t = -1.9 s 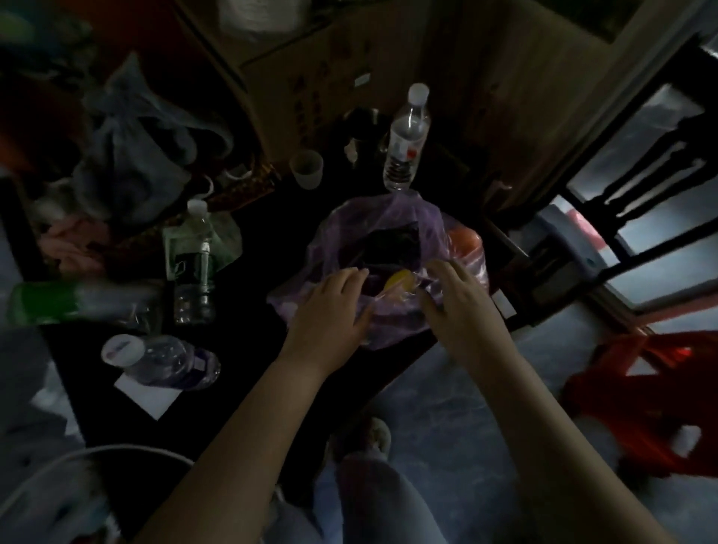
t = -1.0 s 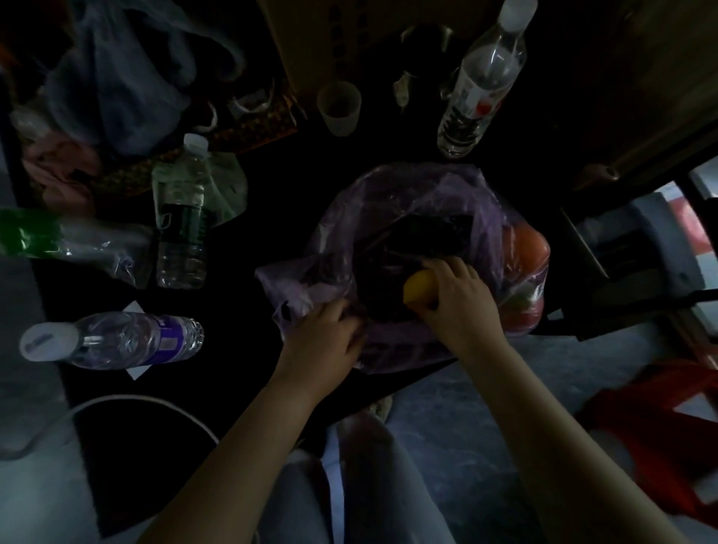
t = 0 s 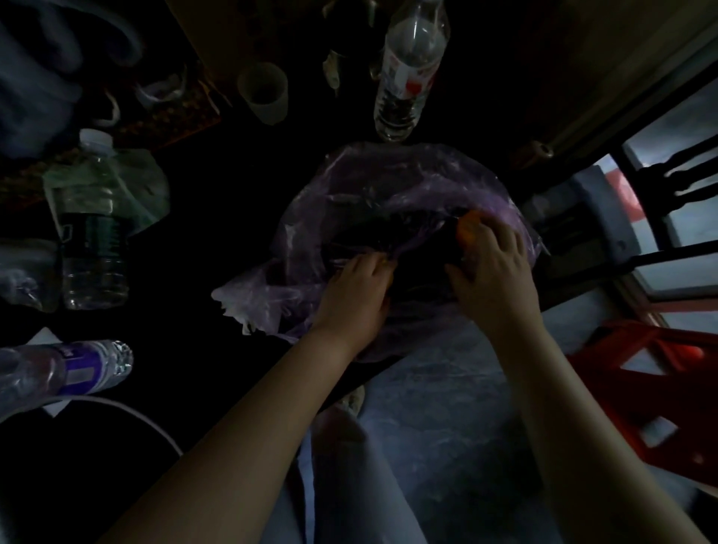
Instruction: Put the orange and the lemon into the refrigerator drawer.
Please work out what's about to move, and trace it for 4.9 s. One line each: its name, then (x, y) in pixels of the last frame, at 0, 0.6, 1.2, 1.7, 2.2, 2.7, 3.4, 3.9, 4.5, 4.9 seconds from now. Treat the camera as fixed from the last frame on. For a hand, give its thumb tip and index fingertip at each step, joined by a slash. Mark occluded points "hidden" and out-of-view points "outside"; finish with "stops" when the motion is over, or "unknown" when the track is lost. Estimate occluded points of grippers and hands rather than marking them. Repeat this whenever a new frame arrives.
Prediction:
yellow lemon: (381, 273) (388, 264) (382, 277) (375, 275) (369, 271) (323, 337) outside hidden hidden hidden
orange: (473, 230) (493, 227) (465, 225) (448, 237) (432, 244) (433, 344) outside hidden hidden hidden
purple plastic bag: (393, 241) (412, 243) (400, 248) (397, 249) (397, 249) (397, 249) (397, 249) (397, 249) hidden hidden
left hand: (381, 295)/(391, 259) (401, 278)/(399, 260) (368, 300)/(386, 250) (374, 299)/(381, 245) (371, 299)/(380, 234) (330, 367)/(342, 285) unknown
right hand: (449, 265)/(469, 221) (487, 231)/(502, 205) (451, 243)/(481, 194) (431, 263)/(468, 202) (412, 277)/(453, 203) (390, 387)/(478, 299) unknown

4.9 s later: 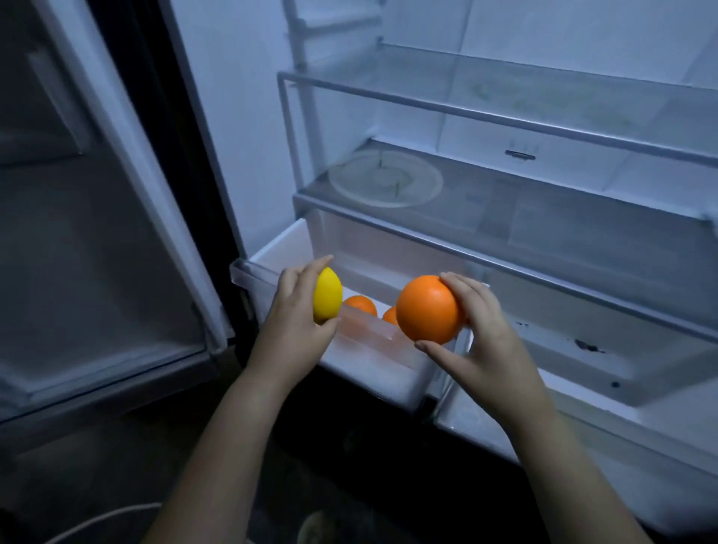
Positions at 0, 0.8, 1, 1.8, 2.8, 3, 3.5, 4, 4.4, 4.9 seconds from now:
yellow lemon: (325, 294) (303, 244) (302, 244) (306, 246) (436, 258) (526, 286) (582, 335) (601, 364) (579, 365) (570, 379)
orange: (430, 310) (347, 271) (349, 272) (355, 288) stops
left hand: (334, 316)/(331, 254) (305, 263)/(312, 216) (305, 263)/(312, 216) (309, 265)/(313, 219) (428, 280)/(455, 229) (513, 309)/(551, 259) (565, 349)/(614, 321) (583, 377)/(629, 351) (576, 384)/(599, 347) (564, 394)/(589, 368)
right hand: (417, 343)/(438, 276) (338, 280)/(344, 239) (341, 282)/(347, 245) (342, 297)/(355, 266) (482, 304)/(494, 287) (580, 354)/(591, 336) (659, 406)/(659, 401) (661, 407)/(664, 404) (658, 408)/(661, 405) (660, 409)/(656, 404)

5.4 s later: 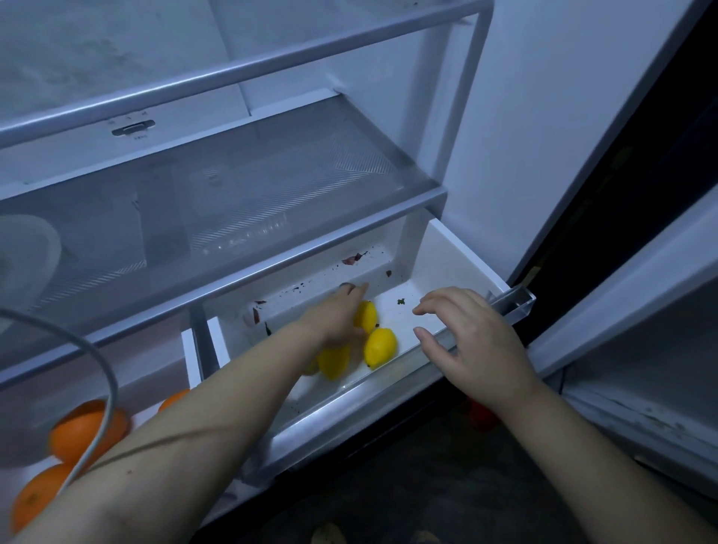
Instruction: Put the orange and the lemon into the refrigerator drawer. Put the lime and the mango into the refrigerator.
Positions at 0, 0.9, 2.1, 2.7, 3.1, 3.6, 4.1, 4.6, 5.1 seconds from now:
left hand: (369, 330)/(368, 278) outside/(102, 512) unknown
right hand: (420, 324)/(418, 315) (265, 470)/(253, 415) unknown

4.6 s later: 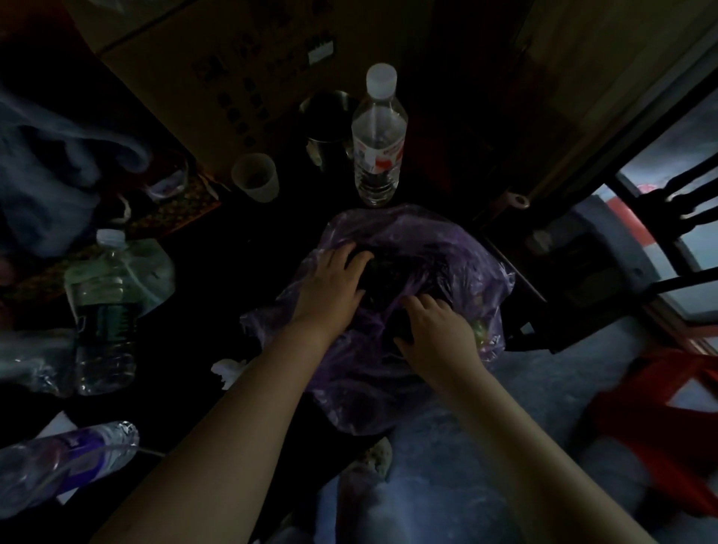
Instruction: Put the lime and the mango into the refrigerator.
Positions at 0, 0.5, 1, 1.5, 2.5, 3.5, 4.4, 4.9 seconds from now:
green lime: hidden (371, 282) (364, 293) (356, 438) hidden hidden hidden hidden
green lime: hidden (404, 317) (417, 300) (444, 476) hidden hidden hidden hidden
left hand: (362, 290)/(367, 253) (366, 304)/(363, 268) (365, 311)/(359, 263) (337, 497)/(344, 424) unknown
right hand: (390, 330)/(401, 296) (392, 323)/(402, 285) (403, 316)/(419, 271) (392, 510)/(448, 464) unknown

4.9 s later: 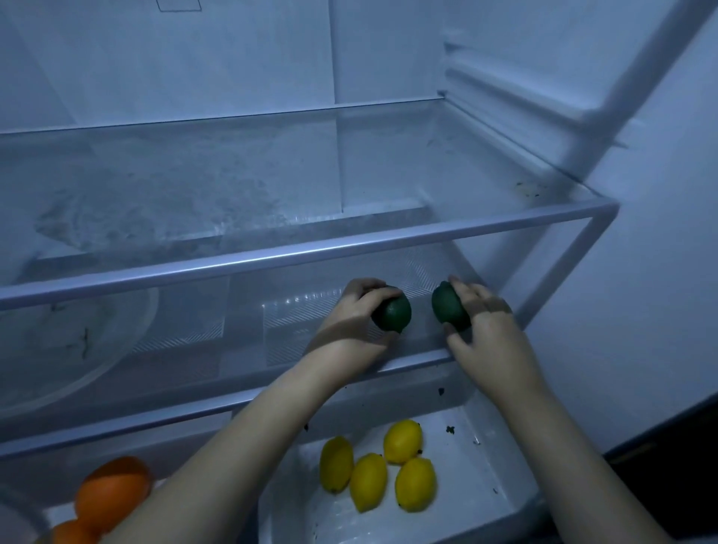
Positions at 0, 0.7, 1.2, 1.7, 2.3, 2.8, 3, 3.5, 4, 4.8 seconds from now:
green lime: (390, 310) (380, 320) stops
left hand: (395, 332)/(399, 290) (397, 341)/(387, 286) (403, 514)/(361, 416) unknown
right hand: (448, 326)/(453, 274) (444, 330)/(453, 276) (454, 464)/(447, 395) outside unknown

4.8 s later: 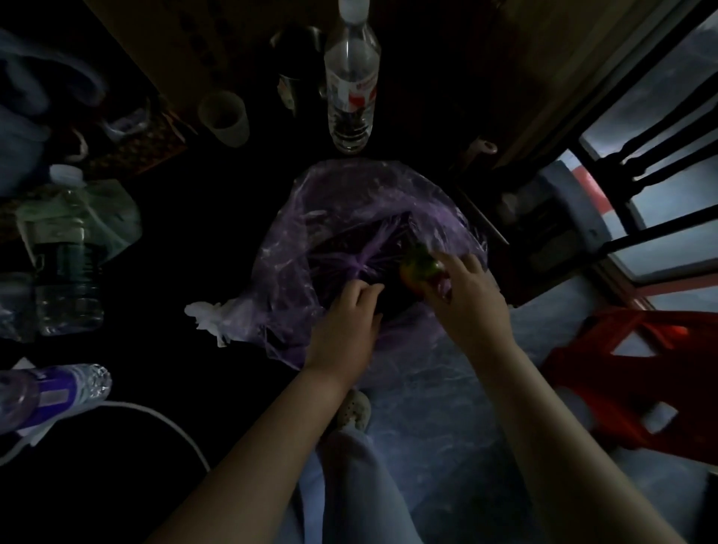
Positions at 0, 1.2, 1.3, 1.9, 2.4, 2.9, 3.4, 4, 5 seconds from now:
green lime: hidden (380, 276) (375, 273) (155, 491) hidden hidden hidden hidden hidden
red-yellow-green mango: (423, 270) (417, 253) (419, 251) (279, 519) hidden hidden hidden hidden hidden
left hand: (379, 314)/(379, 286) (382, 295)/(369, 252) (378, 294)/(362, 244) outside/(149, 421) unknown
right hand: (424, 283)/(435, 248) (406, 277)/(427, 227) (403, 277)/(430, 223) (249, 543)/(310, 490) unknown

